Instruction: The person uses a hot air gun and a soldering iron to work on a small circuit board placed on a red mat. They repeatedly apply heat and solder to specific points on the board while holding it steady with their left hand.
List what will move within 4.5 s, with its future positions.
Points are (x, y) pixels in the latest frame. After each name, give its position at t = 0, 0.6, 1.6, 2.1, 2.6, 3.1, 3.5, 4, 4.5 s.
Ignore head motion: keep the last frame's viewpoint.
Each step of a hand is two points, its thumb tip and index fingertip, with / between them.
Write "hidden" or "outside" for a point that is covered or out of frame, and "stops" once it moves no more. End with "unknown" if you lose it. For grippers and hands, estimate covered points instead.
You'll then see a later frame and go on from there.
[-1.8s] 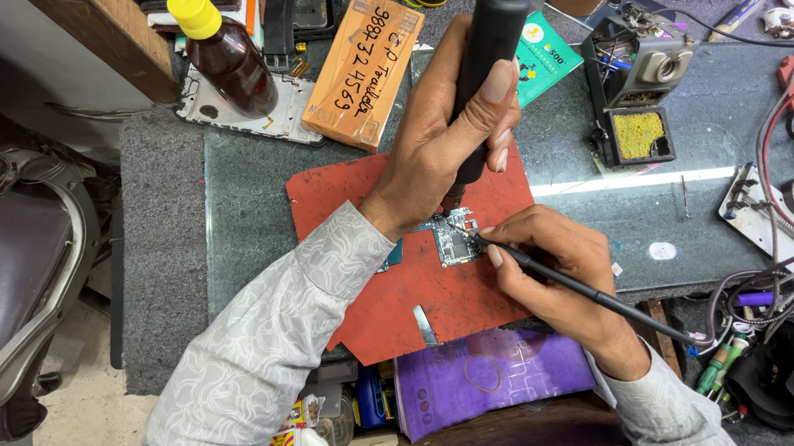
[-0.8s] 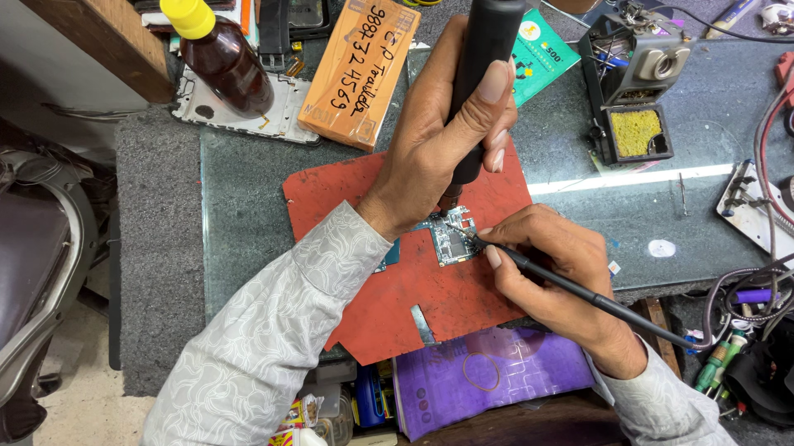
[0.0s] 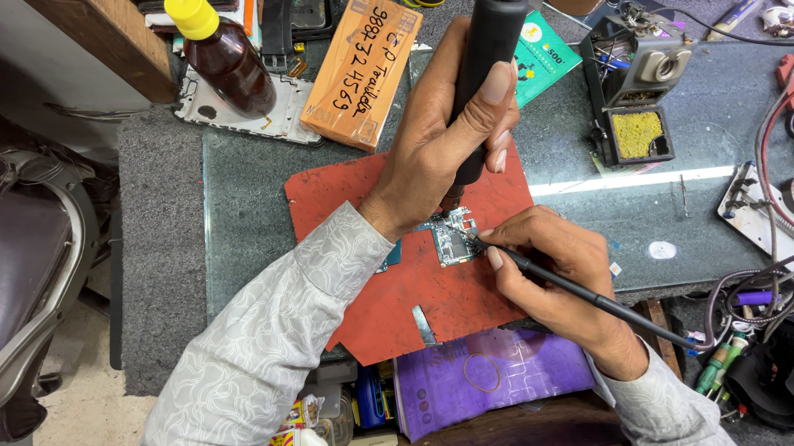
black soldering iron: (564, 284) (565, 284) (591, 275) (593, 261) (599, 232) (584, 259) (591, 207) (573, 260) (567, 266)
right hand: (493, 254)/(492, 240) (497, 255)/(494, 239) (501, 250)/(505, 240) (523, 224)/(516, 223) (547, 201)/(542, 199) (494, 243)/(491, 228) (518, 203)/(504, 217) (490, 236)/(492, 231) (487, 237)/(488, 230)

